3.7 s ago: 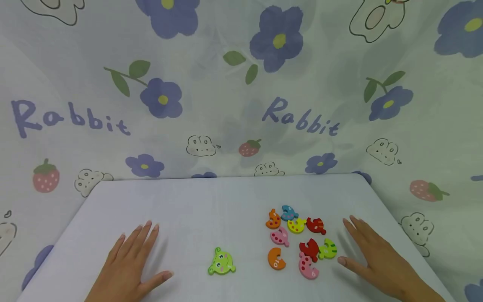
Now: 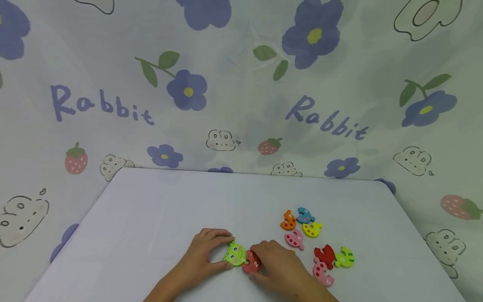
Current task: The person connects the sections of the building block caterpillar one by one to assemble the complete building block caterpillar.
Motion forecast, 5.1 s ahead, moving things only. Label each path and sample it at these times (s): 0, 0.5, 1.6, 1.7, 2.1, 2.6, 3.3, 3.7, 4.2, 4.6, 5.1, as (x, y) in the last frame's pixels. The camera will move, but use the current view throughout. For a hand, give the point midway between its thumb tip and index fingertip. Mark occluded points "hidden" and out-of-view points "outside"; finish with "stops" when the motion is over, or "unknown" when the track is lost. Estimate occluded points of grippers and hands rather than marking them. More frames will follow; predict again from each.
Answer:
orange dotted number 3 block: (288, 221) (288, 221) (288, 221) (288, 221) (289, 220) (288, 222) (288, 227) (279, 235) (266, 257) (262, 261) (261, 267)
right hand: (245, 269) (245, 269) (250, 264) (257, 254) (282, 225) (281, 228) (280, 232) (270, 242) (256, 265) (253, 270) (252, 272)

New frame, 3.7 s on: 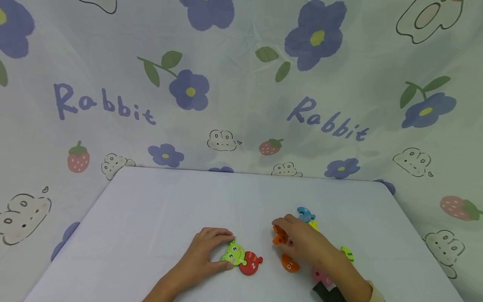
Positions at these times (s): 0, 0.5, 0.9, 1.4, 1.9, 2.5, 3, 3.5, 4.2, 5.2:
green caterpillar head block: (234, 253) (234, 254) (234, 253) (235, 252) (237, 251) (236, 244) (234, 243) stops
red number 2 block: (250, 263) (250, 263) (250, 263) (250, 263) (249, 264) (244, 262) (238, 260) stops
orange dotted number 3 block: (280, 235) (267, 256) (263, 260) (262, 265) (263, 266) (257, 268) (252, 269) (242, 266) stops
pink dotted number 4 block: (297, 241) (297, 241) (297, 241) (297, 241) (297, 241) (297, 241) (297, 241) (297, 241) (296, 240) (274, 247)
right hand: (271, 241) (256, 264) (254, 269) (253, 271) (255, 272) (250, 272) (242, 274) (254, 270) (290, 246) (264, 254)

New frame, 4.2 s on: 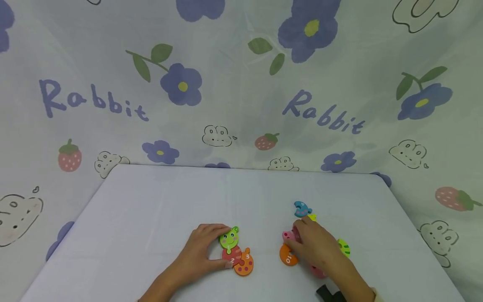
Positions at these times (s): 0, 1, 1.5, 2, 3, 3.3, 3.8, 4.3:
pink dotted number 4 block: (291, 236) (270, 243) (251, 253) (253, 256) (245, 256) stops
right hand: (286, 241) (261, 250) (243, 259) (242, 261) (271, 253) (306, 249) (332, 256) (330, 255)

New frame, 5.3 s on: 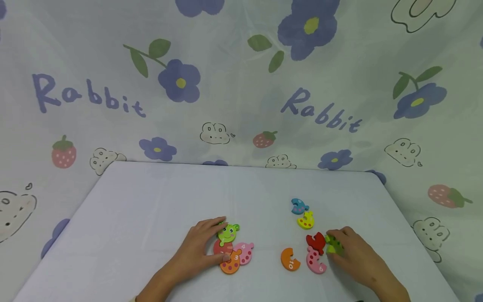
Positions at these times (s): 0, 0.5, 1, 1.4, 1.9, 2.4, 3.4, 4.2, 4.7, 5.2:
green striped block: (334, 243) (296, 234) (261, 236) (253, 246) stops
blue number 6 block: (300, 206) (300, 206) (300, 206) (300, 206) (300, 206) (300, 206) (294, 209) (271, 237) (276, 235) (264, 256)
right hand: (325, 249) (290, 240) (253, 244) (245, 254) (244, 254) (259, 247) (288, 220) (264, 243) (269, 241) (258, 263)

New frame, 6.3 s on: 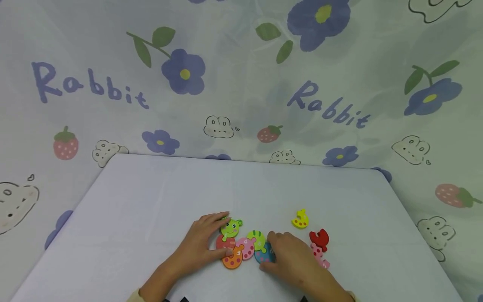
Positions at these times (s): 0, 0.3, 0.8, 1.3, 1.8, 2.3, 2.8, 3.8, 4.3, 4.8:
yellow dotted block: (300, 219) (300, 219) (300, 219) (300, 219) (300, 219) (300, 219) (300, 219) (300, 219) (300, 217) (296, 229)
red striped number 8 block: (319, 239) (319, 239) (319, 239) (319, 239) (322, 232) (321, 230) (314, 226) (312, 229) (312, 235) (312, 235)
orange number 10 tail block: hidden hidden (298, 250) (296, 245) (300, 238) stops
right hand: (259, 260) (272, 246) (291, 260) (288, 256) (315, 241) (316, 237) (310, 231) (313, 239) (296, 231) (287, 234)

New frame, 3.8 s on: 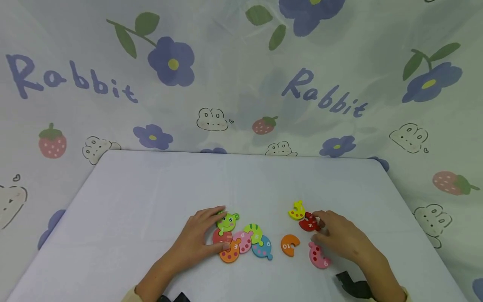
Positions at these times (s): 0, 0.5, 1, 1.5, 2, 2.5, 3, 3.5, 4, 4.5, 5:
yellow dotted block: (297, 211) (296, 212) (292, 223) (270, 258) (269, 261) (270, 259) stops
right hand: (309, 232) (293, 224) (284, 227) (262, 259) (262, 263) (267, 267) (279, 267) (304, 240) (311, 238) (306, 234) (293, 236)

